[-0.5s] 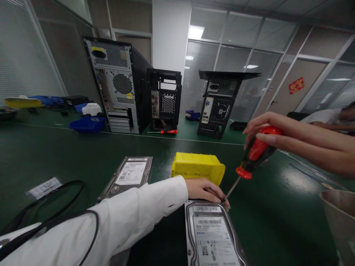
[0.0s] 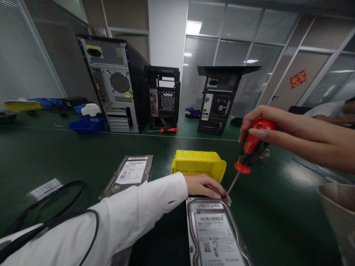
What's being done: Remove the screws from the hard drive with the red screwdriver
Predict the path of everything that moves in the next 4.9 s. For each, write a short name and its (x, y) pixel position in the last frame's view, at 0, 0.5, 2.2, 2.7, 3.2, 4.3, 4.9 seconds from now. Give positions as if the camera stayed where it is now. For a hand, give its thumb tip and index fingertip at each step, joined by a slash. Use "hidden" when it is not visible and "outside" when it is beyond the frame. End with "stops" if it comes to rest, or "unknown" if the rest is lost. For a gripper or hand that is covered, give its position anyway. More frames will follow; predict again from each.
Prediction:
red and black screwdriver: (248, 156) (254, 158) (261, 161) (257, 159) (256, 158) (251, 157) (260, 152)
right hand: (261, 135)/(243, 130) (273, 143)/(250, 134) (268, 130)/(264, 142) (266, 136)/(253, 142) (281, 123)/(259, 127) (265, 150)/(245, 124) (268, 115)/(252, 120)

